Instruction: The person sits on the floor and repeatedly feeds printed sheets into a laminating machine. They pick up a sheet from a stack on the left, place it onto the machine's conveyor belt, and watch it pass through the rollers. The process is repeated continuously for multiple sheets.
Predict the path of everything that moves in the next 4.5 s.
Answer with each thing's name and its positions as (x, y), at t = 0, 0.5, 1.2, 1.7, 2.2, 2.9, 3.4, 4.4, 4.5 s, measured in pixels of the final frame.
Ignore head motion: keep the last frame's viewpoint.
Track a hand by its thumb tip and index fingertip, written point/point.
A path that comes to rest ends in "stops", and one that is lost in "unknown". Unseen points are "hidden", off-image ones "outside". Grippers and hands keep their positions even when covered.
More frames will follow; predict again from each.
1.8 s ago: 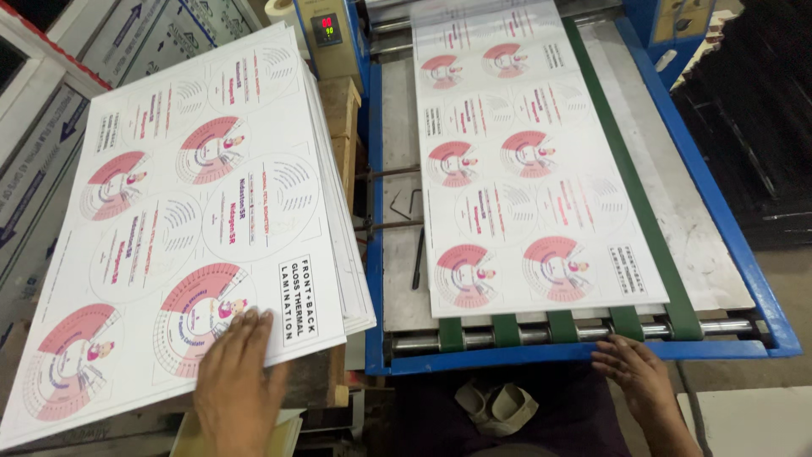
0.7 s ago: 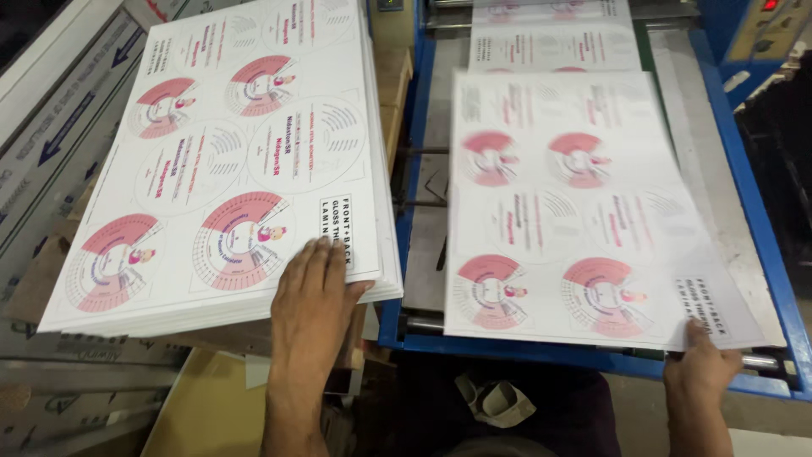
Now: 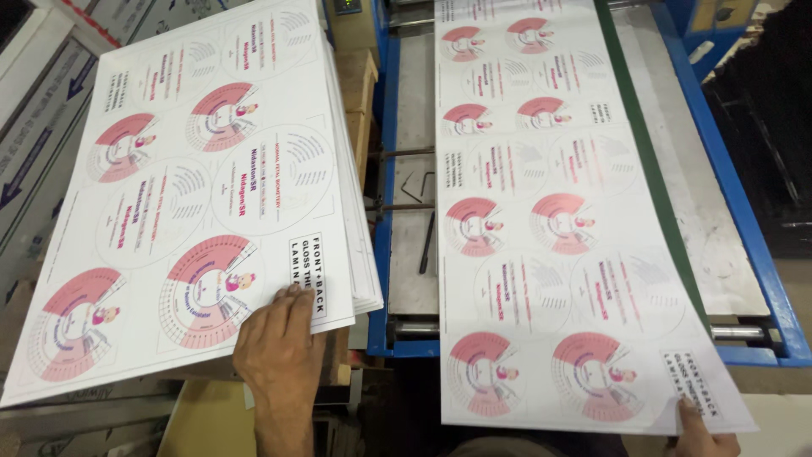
white sheet with pink wheel prints: (558, 260) (605, 231) (549, 25) stops
white sheet with pink wheel prints: (197, 184) (185, 194) (184, 196) (248, 221) (471, 209) (565, 218) (568, 246) (524, 25) (524, 25)
white sheet with pink wheel prints: hidden hidden hidden (74, 221) (74, 221) (191, 186) (192, 188) (188, 187) (175, 193)
left hand: (316, 308)/(306, 291) (308, 315)/(303, 295) (284, 334)/(270, 298) (381, 344)/(374, 308) (387, 336)/(349, 291) (325, 314)/(308, 285) (304, 311)/(298, 289) (274, 321)/(271, 283) (253, 307)/(246, 278)
right hand: (685, 401)/(702, 383) (673, 363)/(681, 351) (628, 341)/(617, 335) (520, 348)/(496, 318) (629, 293)/(637, 278) (682, 335)/(693, 320) (687, 398)/(700, 387) (635, 337)/(626, 328) (618, 332)/(605, 322)

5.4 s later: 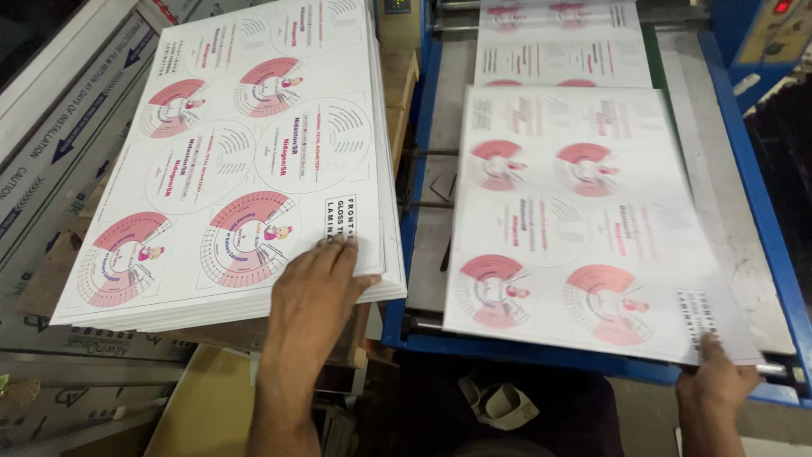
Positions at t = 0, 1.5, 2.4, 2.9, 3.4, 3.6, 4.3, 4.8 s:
white sheet with pink wheel prints: (574, 209) (595, 231) (591, 44) stops
white sheet with pink wheel prints: (241, 146) (248, 165) (239, 169) (371, 200) (550, 207) (611, 214) (583, 266) (575, 228)
left hand: (371, 279)/(348, 242) (332, 293)/(330, 269) (313, 313)/(315, 273) (504, 355)/(501, 314) (372, 287)/(344, 247) (352, 284)/(342, 252) (338, 286)/(337, 262) (340, 285)/(335, 262)
right hand: (710, 338)/(727, 329) (700, 370)/(708, 362) (616, 350)/(605, 338) (523, 338)/(509, 307) (689, 325)/(707, 311) (721, 332)/(739, 318) (704, 426)/(721, 416) (688, 346)/(697, 335)

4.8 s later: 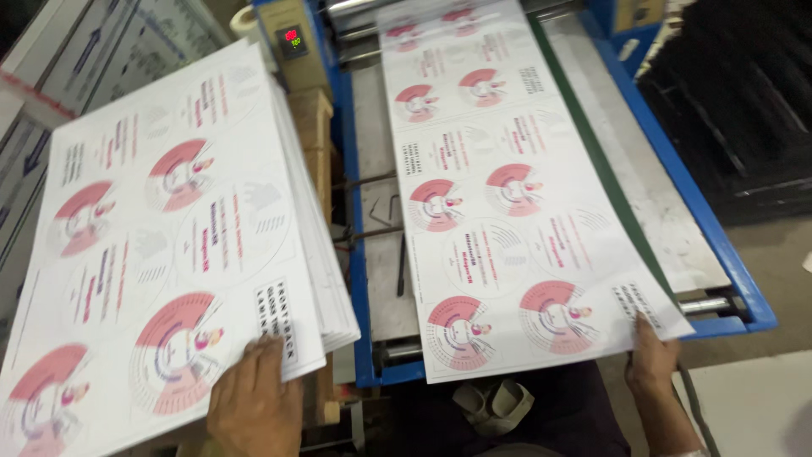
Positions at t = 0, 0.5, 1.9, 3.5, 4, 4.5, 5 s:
white sheet with pink wheel prints: (514, 231) (459, 57) (459, 57) (459, 57) (459, 57) hidden hidden
white sheet with pink wheel prints: (150, 248) (155, 250) (527, 208) (475, 88) stops
white sheet with pink wheel prints: hidden (159, 232) (159, 232) (159, 232) (159, 232) (159, 232) (244, 173)
left hand: (288, 359)/(276, 338) (246, 364)/(231, 339) (293, 340)/(268, 314) (289, 314)/(260, 308) (297, 312)/(274, 301) unknown
right hand: (641, 316)/(647, 303) (627, 337)/(622, 329) (651, 285)/(661, 274) (547, 413)/(554, 408) (569, 400)/(573, 396) (587, 420)/(596, 414) (524, 418)/(502, 389)

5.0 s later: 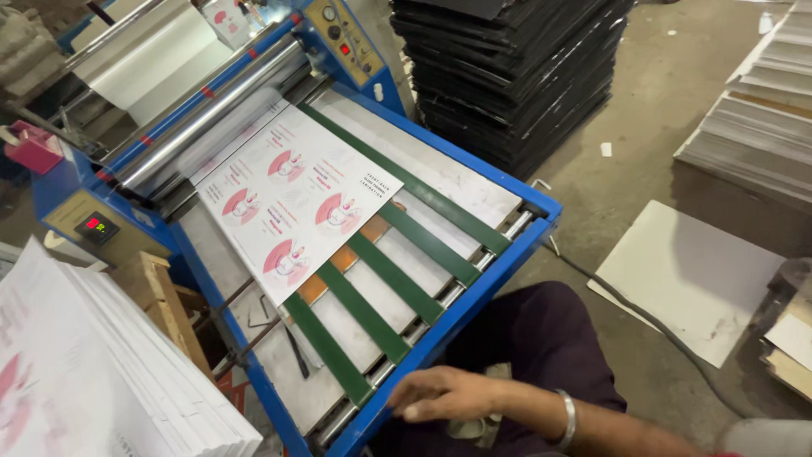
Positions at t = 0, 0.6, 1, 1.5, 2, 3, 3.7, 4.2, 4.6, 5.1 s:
white sheet with pink wheel prints: (44, 374) (341, 289) (337, 308) (311, 274) (178, 204) stops
white sheet with pink wheel prints: hidden outside outside outside outside outside (338, 259) (292, 299) (279, 277) (104, 229)
left hand: (300, 417)/(261, 414) outside outside outside outside (364, 417)/(331, 393) outside outside outside outside
right hand: (410, 416)/(392, 405) (487, 270)/(487, 253) (538, 293)/(538, 283) (483, 275)/(481, 271) (481, 294)/(477, 288) (388, 364)/(367, 352) (507, 257)/(509, 241) (533, 296)/(533, 284) (484, 265)/(484, 257) (477, 298)/(472, 296)

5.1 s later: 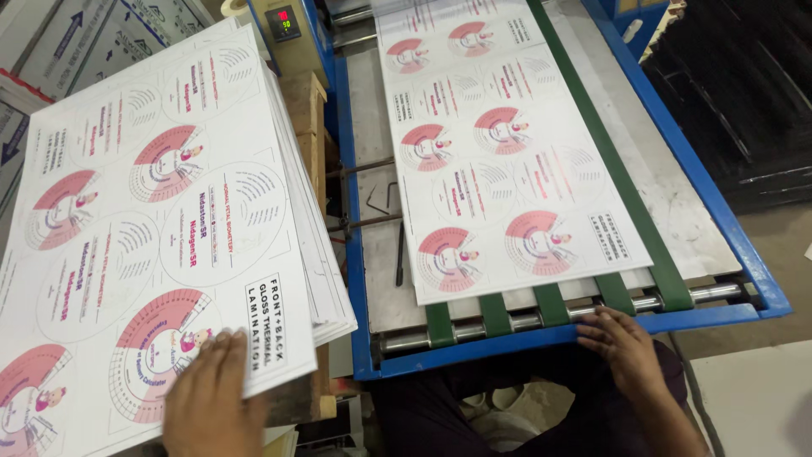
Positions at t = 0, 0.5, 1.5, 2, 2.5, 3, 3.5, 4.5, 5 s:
white sheet with pink wheel prints: (146, 248) (266, 268) (511, 216) (515, 251) (504, 213) (437, 73) stops
white sheet with pink wheel prints: hidden (19, 314) (137, 242) (141, 235) (141, 241) (131, 244) (310, 254) (509, 228) (513, 269)
white sheet with pink wheel prints: hidden hidden hidden hidden hidden (273, 284) (273, 284) (140, 236) (142, 236)
left hand: (253, 384)/(234, 335) (453, 381)/(432, 332) (285, 343)/(267, 319) (276, 338)/(259, 327) (280, 339)/(259, 328) (213, 373)/(203, 333) (478, 410)/(438, 341) (274, 343)/(262, 322) (266, 346)/(258, 322)
right hand: (605, 314)/(595, 306) (490, 335)/(467, 315) (661, 301)/(666, 288) (696, 378)/(700, 366) (649, 297)/(653, 288) (608, 318)/(599, 307) (521, 319)/(510, 300) (666, 330)/(672, 317) (689, 381)/(698, 365)

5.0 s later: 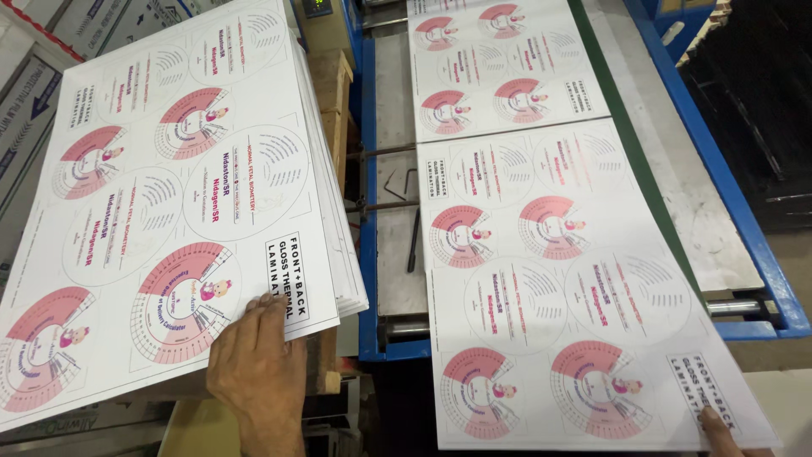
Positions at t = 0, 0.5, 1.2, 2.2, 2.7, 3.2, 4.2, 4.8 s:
white sheet with pink wheel prints: (548, 269) (538, 233) (487, 42) stops
white sheet with pink wheel prints: (171, 201) (165, 203) (147, 212) (523, 197) (559, 228) (558, 262) (524, 183) (524, 183)
white sheet with pink wheel prints: hidden hidden hidden (156, 189) (167, 196) (159, 194) (154, 211) (318, 229)
left hand: (285, 321)/(280, 298) (285, 326)/(280, 299) (257, 339)/(247, 297) (329, 310)/(286, 274) (306, 315)/(286, 294) (294, 304)/(277, 294) (274, 328)/(248, 295) (480, 376)/(466, 331)
right hand: (704, 397)/(715, 381) (676, 326)/(675, 320) (625, 336)/(610, 328) (672, 300)/(687, 283) (692, 341)/(696, 331) (696, 398)/(712, 379) (638, 344)/(630, 332) (509, 340)/(486, 314)

